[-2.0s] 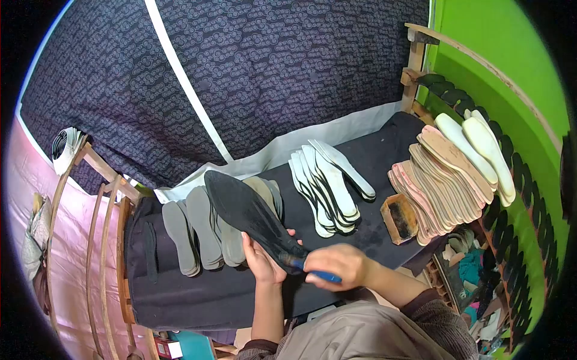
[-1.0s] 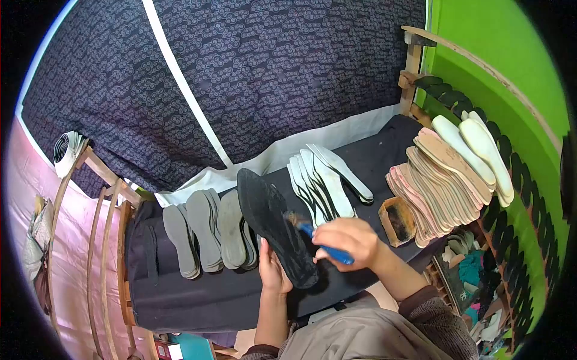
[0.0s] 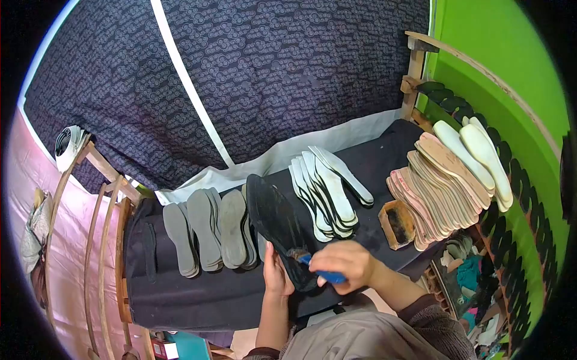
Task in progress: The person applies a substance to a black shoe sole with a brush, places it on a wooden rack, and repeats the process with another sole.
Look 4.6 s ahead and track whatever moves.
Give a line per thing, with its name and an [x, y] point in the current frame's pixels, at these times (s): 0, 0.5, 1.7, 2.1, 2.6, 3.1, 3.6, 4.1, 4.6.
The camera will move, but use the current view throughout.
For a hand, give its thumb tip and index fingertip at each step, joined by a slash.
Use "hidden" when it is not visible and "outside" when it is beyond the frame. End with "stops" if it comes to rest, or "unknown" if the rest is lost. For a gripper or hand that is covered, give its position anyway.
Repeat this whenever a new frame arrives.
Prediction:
black pointed shoe sole: [280, 231] [285, 230] [275, 228] [280, 225] [291, 229] [285, 227] [279, 225] [263, 223] [263, 223]
blue-handled brush: [317, 266] [313, 254] [324, 268] [325, 262] [325, 237] [322, 261] [308, 268] [326, 275] [316, 270]
left hand: [266, 242]/[287, 229] [271, 242]/[293, 232] [259, 239]/[277, 225] [264, 238]/[283, 223] [278, 238]/[302, 227] [272, 237]/[286, 222] [265, 234]/[281, 220] [251, 233]/[272, 220] [251, 230]/[273, 219]
right hand: [324, 273]/[315, 265] [316, 272]/[313, 260] [332, 275]/[323, 268] [330, 272]/[323, 262] [325, 249]/[325, 239] [330, 271]/[321, 260] [313, 279]/[307, 273] [334, 284]/[324, 275] [323, 279]/[313, 271]

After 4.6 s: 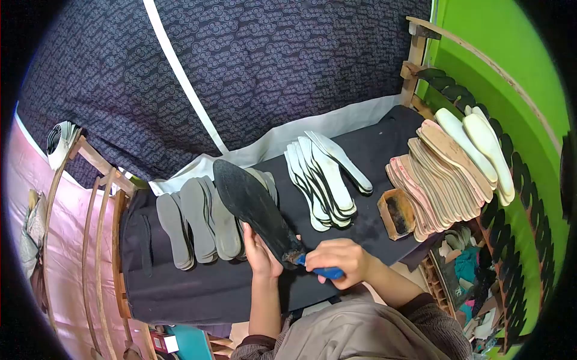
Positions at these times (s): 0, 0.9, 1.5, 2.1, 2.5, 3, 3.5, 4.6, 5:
black pointed shoe sole: [257, 214] [250, 214] [250, 217] [230, 219] [229, 222] [225, 219] [232, 219] [302, 211] [354, 208]
blue-handled brush: [313, 265] [314, 269] [307, 244] [311, 257] [308, 252] [308, 255] [308, 259] [398, 222] [401, 224]
left hand: [244, 222]/[267, 209] [236, 224]/[259, 210] [237, 227]/[252, 209] [217, 228]/[233, 211] [217, 232]/[231, 215] [214, 231]/[227, 212] [220, 232]/[234, 213] [282, 218]/[306, 207] [330, 214]/[353, 205]
right hand: [320, 273]/[310, 266] [320, 276]/[313, 270] [311, 253]/[307, 247] [317, 267]/[311, 260] [314, 259]/[308, 251] [315, 264]/[308, 256] [314, 266]/[307, 260] [402, 235]/[400, 224] [424, 256]/[424, 237]

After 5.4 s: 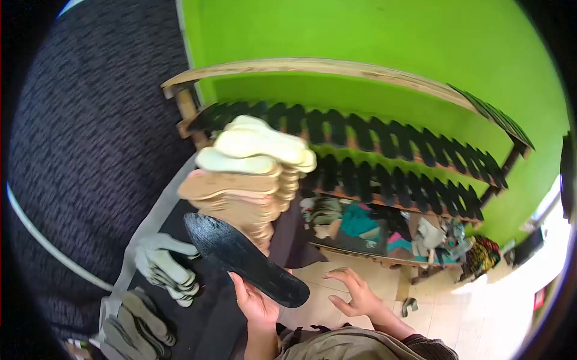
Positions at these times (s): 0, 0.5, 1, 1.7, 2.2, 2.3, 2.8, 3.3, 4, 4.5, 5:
black pointed shoe sole: [244, 258] [422, 221] [471, 150] [464, 100] [465, 98] [465, 98] [466, 97] [474, 98] hidden hidden hidden
left hand: [230, 274]/[243, 256] [401, 228]/[412, 215] [458, 140]/[451, 128] [451, 88]/[441, 78] [451, 94]/[437, 78] [451, 93]/[438, 76] [453, 94]/[440, 77] [442, 165]/[441, 160] outside unknown
right hand: [331, 296]/[328, 274] [424, 280]/[449, 249] [465, 202]/[481, 187] [470, 114]/[483, 109] [474, 115]/[482, 110] [473, 114]/[482, 109] [474, 116]/[482, 110] [464, 158]/[471, 154] [353, 331]/[357, 327] outside unknown

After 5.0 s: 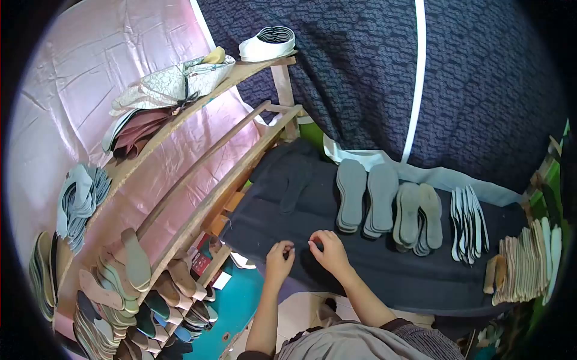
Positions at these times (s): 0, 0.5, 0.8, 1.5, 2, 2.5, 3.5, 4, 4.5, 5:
blue-handled brush: [495, 281] [495, 281] [495, 281] [495, 281] [495, 281] [495, 281] [504, 276] [496, 268] [489, 257] [487, 261]
black pointed shoe sole: [295, 187] [295, 187] [295, 184] [359, 206] [413, 256] [475, 285] [475, 259] [474, 260] stops
left hand: [293, 249]/[291, 244] [297, 206]/[284, 193] [294, 203]/[281, 192] [334, 248]/[321, 226] [407, 263]/[413, 251] [474, 289]/[477, 277] [469, 250]/[479, 258] [471, 253]/[474, 246] [472, 255]/[476, 249] [468, 252]/[470, 249]
right hand: [311, 243]/[314, 240] [302, 226]/[304, 216] [301, 226]/[304, 216] [349, 227]/[353, 217] [407, 281]/[416, 269] [485, 308]/[494, 300] [509, 282]/[513, 272] [501, 273]/[507, 263] [495, 261]/[501, 252] [493, 265]/[500, 253]

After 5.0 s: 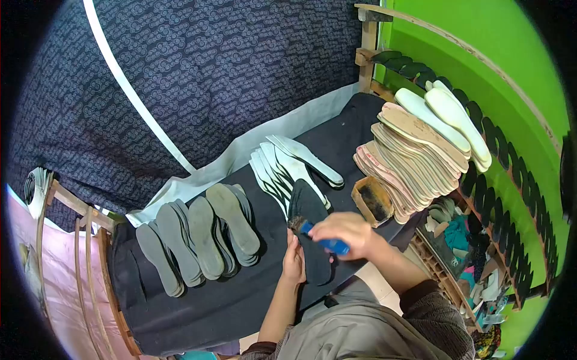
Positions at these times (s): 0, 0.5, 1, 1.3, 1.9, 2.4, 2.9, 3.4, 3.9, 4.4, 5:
blue-handled brush: [319, 237] [328, 197] [324, 203] [322, 227] [324, 237] [334, 213] [343, 214] [334, 225] [328, 220] [313, 223] [308, 240]
black pointed shoe sole: [310, 232] [310, 232] [304, 231] [302, 229] [302, 230] [303, 233] [306, 232] [304, 230] stops
left hand: [293, 234]/[300, 219] [294, 237]/[294, 218] [288, 236]/[294, 217] [284, 236]/[284, 216] [285, 234]/[282, 215] [287, 236]/[289, 217] [289, 234]/[293, 217] [287, 234]/[291, 216] [283, 234]/[287, 215] [288, 234]/[294, 215] [285, 236]/[292, 219]
right hand: [329, 242]/[318, 234] [340, 205]/[329, 195] [332, 209]/[325, 201] [329, 232]/[321, 224] [335, 242]/[324, 237] [345, 216]/[335, 210] [355, 218]/[345, 211] [343, 226]/[336, 223] [337, 228]/[329, 219] [323, 233]/[316, 223] [311, 249]/[309, 241]

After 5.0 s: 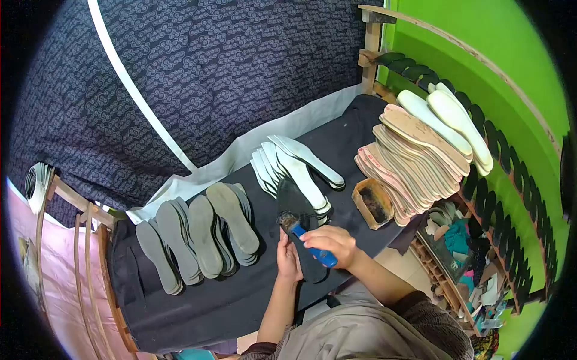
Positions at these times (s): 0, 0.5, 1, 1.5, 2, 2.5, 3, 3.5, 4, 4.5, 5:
blue-handled brush: [307, 240] [301, 240] [307, 239] [324, 251] [328, 246] [330, 236] [321, 239] [317, 249] [317, 254] [315, 259] [314, 273]
black pointed shoe sole: [301, 229] [298, 229] [299, 230] [295, 230] [293, 231] [289, 230] [290, 231] [292, 230] [292, 230] [287, 230] [274, 230]
left hand: [285, 236]/[292, 219] [276, 237]/[288, 221] [277, 234]/[293, 222] [276, 234]/[298, 223] [272, 234]/[297, 224] [269, 234]/[298, 225] [268, 235]/[295, 225] [265, 236]/[290, 224] [272, 235]/[293, 223] [266, 236]/[290, 225] [257, 237]/[279, 222]
right hand: [310, 250]/[308, 242] [304, 254]/[302, 245] [315, 250]/[311, 244] [331, 257]/[324, 250] [334, 252]/[326, 244] [328, 245]/[330, 235] [323, 251]/[320, 242] [322, 253]/[318, 247] [325, 257]/[316, 252] [321, 262]/[312, 258] [321, 277]/[311, 270]

